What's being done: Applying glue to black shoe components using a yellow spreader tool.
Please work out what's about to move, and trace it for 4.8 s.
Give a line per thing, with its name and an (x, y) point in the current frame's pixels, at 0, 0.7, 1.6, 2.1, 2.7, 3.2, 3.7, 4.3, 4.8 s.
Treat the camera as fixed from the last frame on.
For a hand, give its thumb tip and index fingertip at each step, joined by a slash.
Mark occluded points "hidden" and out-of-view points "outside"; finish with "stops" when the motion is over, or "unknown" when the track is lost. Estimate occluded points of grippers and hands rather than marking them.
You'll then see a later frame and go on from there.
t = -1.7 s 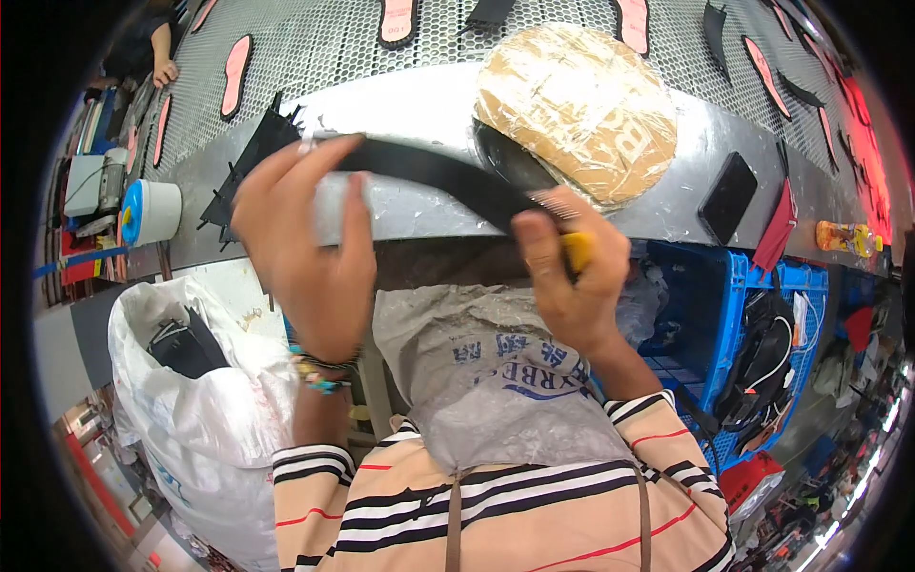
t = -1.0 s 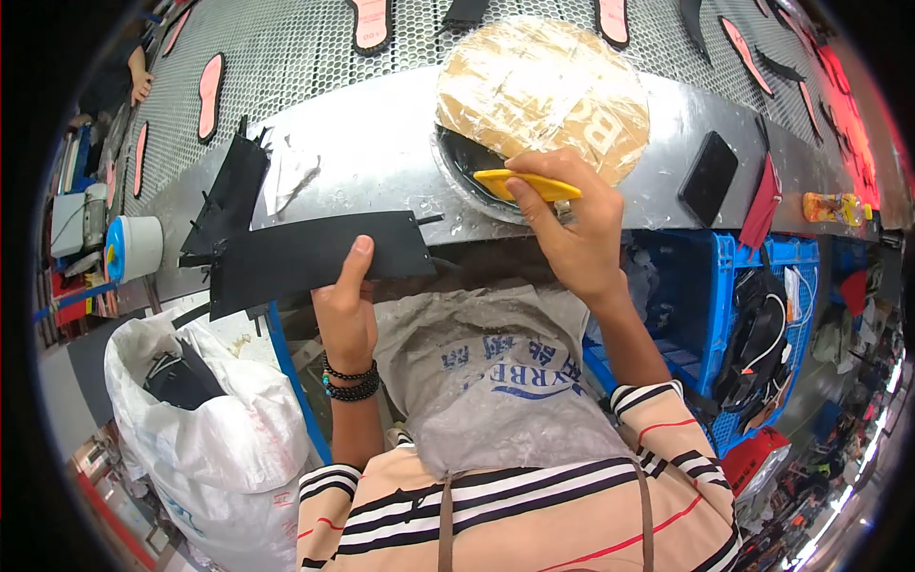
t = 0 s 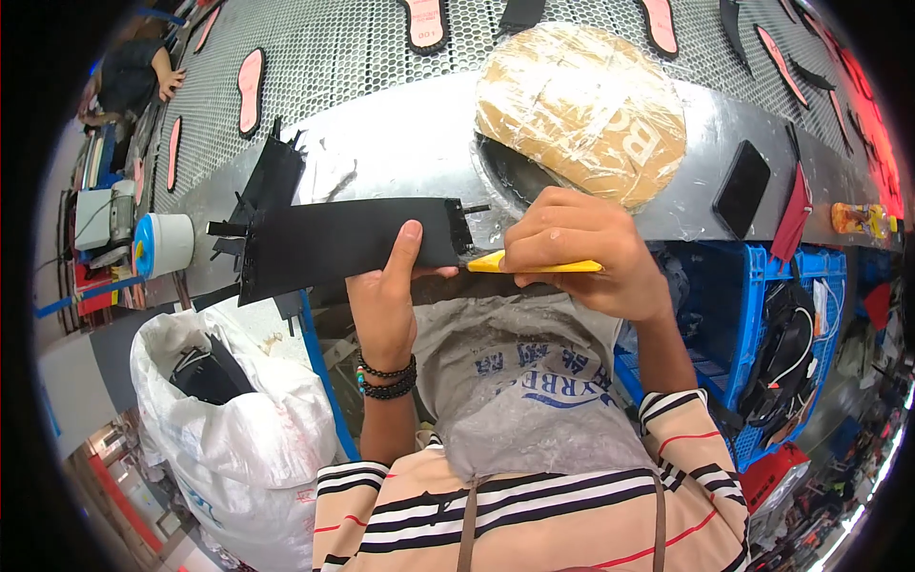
yellow glue spreader: (535, 263) (560, 247) (715, 246) (661, 217) (559, 199) (581, 193) (535, 278) (582, 256) (567, 228)
black shoe strap piece: (353, 240) (334, 257) (345, 87) (380, 30) stops
black shoe strap piece: (272, 179) (272, 179) (272, 179) (270, 191) (356, 314) (367, 291) (357, 267) (362, 262) (366, 279)
left hand: (412, 225)/(419, 223) (380, 226)/(393, 226) (335, 77)/(366, 84) (279, 219)/(255, 197) (406, 313)/(399, 263) (432, 293)/(434, 272) (403, 246)/(414, 240) (395, 235)/(420, 228) (403, 248)/(409, 233)
right hand: (522, 277)/(515, 253) (533, 238)/(545, 224) (706, 224)/(725, 211) (659, 214)/(668, 196) (553, 202)/(554, 183) (568, 187)/(570, 173) (520, 293)/(515, 272) (564, 245)/(566, 231) (562, 212)/(560, 200)

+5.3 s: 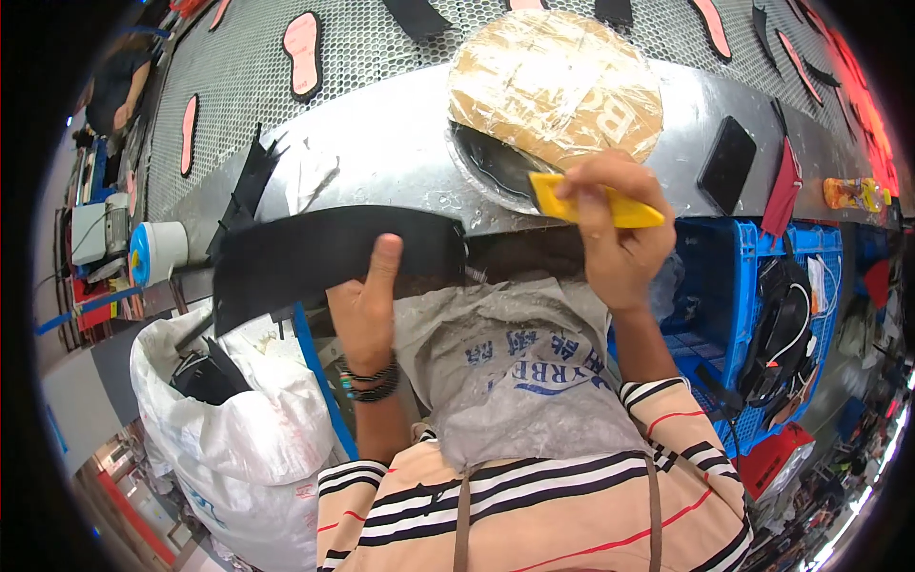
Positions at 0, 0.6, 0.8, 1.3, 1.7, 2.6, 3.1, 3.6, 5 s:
yellow glue spreader: (595, 202) (536, 277) (562, 250) (534, 181) (557, 182) (507, 264) (544, 236) (612, 180) (540, 179)
black shoe strap piece: (337, 250) (375, 268) (335, 251) (343, 260) (345, 259) (339, 262) (320, 281) (304, 246) (320, 61)
black shoe strap piece: (246, 241) (246, 241) (246, 241) (246, 241) (246, 241) (246, 241) (246, 241) (246, 241) (330, 257)
left hand: (384, 238)/(392, 233) (414, 286)/(407, 228) (359, 240)/(391, 206) (384, 237)/(393, 226) (394, 235)/(401, 224) (398, 228)/(407, 241) (383, 234)/(394, 235) (346, 223)/(358, 211) (341, 247)/(343, 217)
right hand: (579, 189)/(572, 175) (497, 242)/(499, 248) (524, 240)/(528, 199) (528, 179)/(526, 163) (543, 176)/(537, 162) (503, 281)/(484, 267) (523, 231)/(526, 216) (602, 163)/(609, 151) (527, 184)/(531, 167)

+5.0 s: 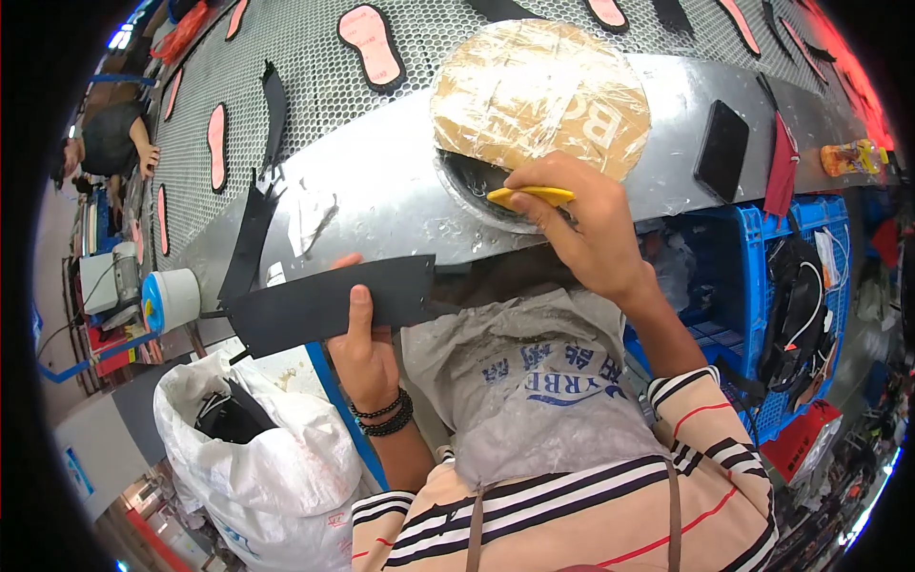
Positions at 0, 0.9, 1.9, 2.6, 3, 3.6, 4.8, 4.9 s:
yellow glue spreader: (529, 197) (523, 282) (531, 225) (529, 302) (555, 276) (529, 194) (507, 275) (522, 256)
black shoe strap piece: (332, 300) (349, 297) (345, 310) (429, 315) (354, 248) (336, 286) stops
left hand: (344, 286)/(343, 255) (388, 261)/(372, 237) (367, 277)/(348, 246) (390, 327)/(386, 307) (400, 318)/(398, 275) (374, 269)/(378, 256) (379, 257)/(374, 229) (384, 257)/(379, 230)
right hand: (517, 204)/(518, 186) (508, 293)/(501, 280) (514, 214)/(505, 201) (488, 301)/(475, 267) (494, 254)/(485, 243) (523, 198)/(519, 178) (499, 283)/(488, 270) (501, 279)/(489, 263)

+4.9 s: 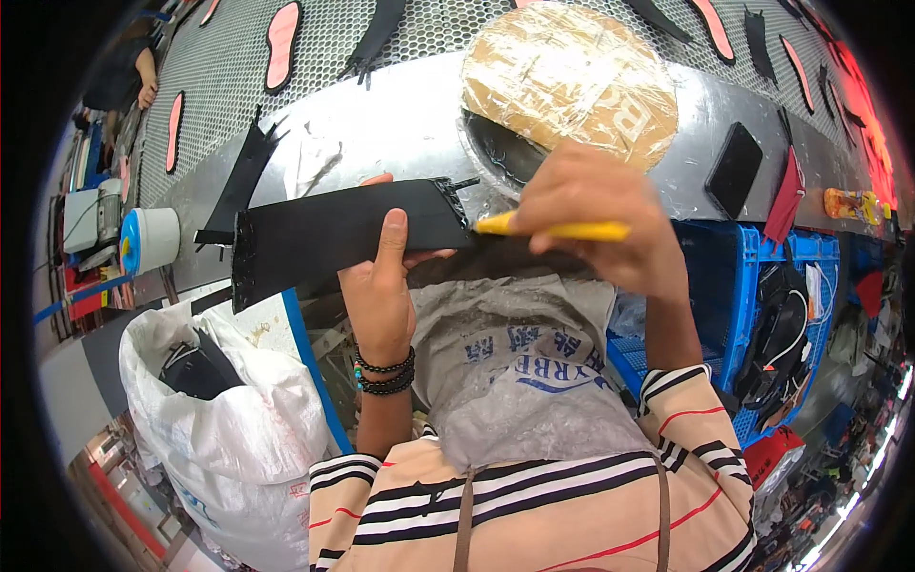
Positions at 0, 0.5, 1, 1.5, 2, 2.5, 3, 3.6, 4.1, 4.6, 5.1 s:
yellow glue spreader: (552, 227) (586, 205) (599, 199) (613, 165) (635, 175) (641, 178) (574, 168) (561, 171) (526, 224) (543, 252) (607, 205)
black shoe strap piece: (349, 229) (337, 231) (374, 217) (412, 175) (331, 130) (266, 36) stops
black shoe strap piece: (242, 177) (242, 177) (242, 177) (242, 177) (242, 177) (242, 177) (210, 261) (342, 231) (353, 222) (353, 218) (345, 228)
left hand: (396, 209)/(392, 180) (378, 199)/(364, 169) (393, 185)/(372, 150) (415, 170)/(410, 142) (330, 135)/(348, 134) (208, 148)/(204, 139) (240, 250)/(229, 221) (370, 218)/(360, 197) (381, 207)/(377, 184) (381, 199)/(375, 177) (372, 202)/(359, 171)
right hand: (524, 248)/(518, 228) (543, 239)/(543, 221) (589, 169)/(585, 157) (594, 144)/(595, 133) (620, 154)/(617, 146) (636, 161)/(634, 152) (563, 165)/(566, 147) (546, 168)/(549, 155) (508, 231)/(511, 213) (529, 265)/(530, 256) (573, 190)/(585, 172)

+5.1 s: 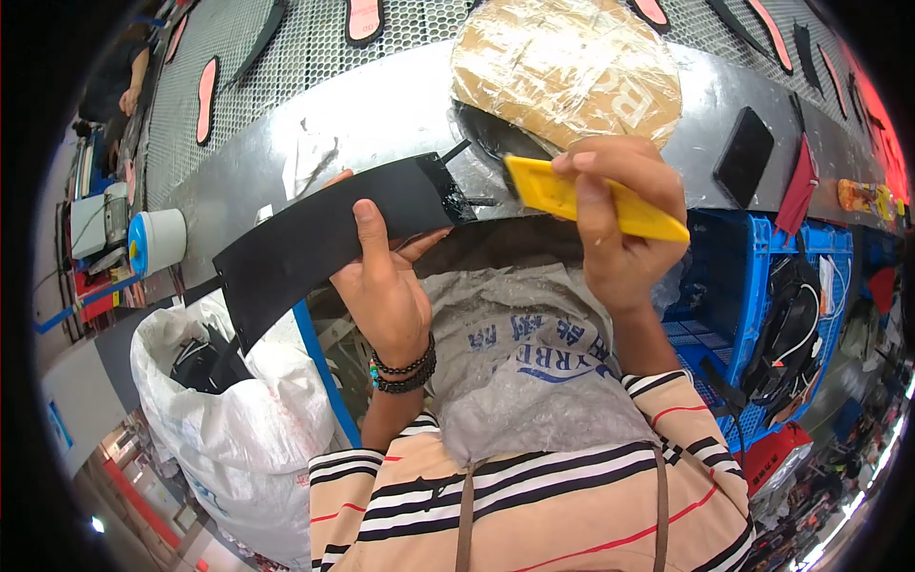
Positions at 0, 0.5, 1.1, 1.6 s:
yellow glue spreader: (596, 200) (554, 168) (561, 232) (576, 233)
black shoe strap piece: (332, 232) (335, 228) (372, 221) (388, 172)
left hand: (358, 203)/(347, 171) (362, 209)/(354, 175) (360, 229)/(351, 219) (395, 251)/(386, 202)
right hand: (561, 184)/(570, 166) (541, 157)/(540, 142) (505, 230)/(504, 176) (516, 195)/(518, 207)

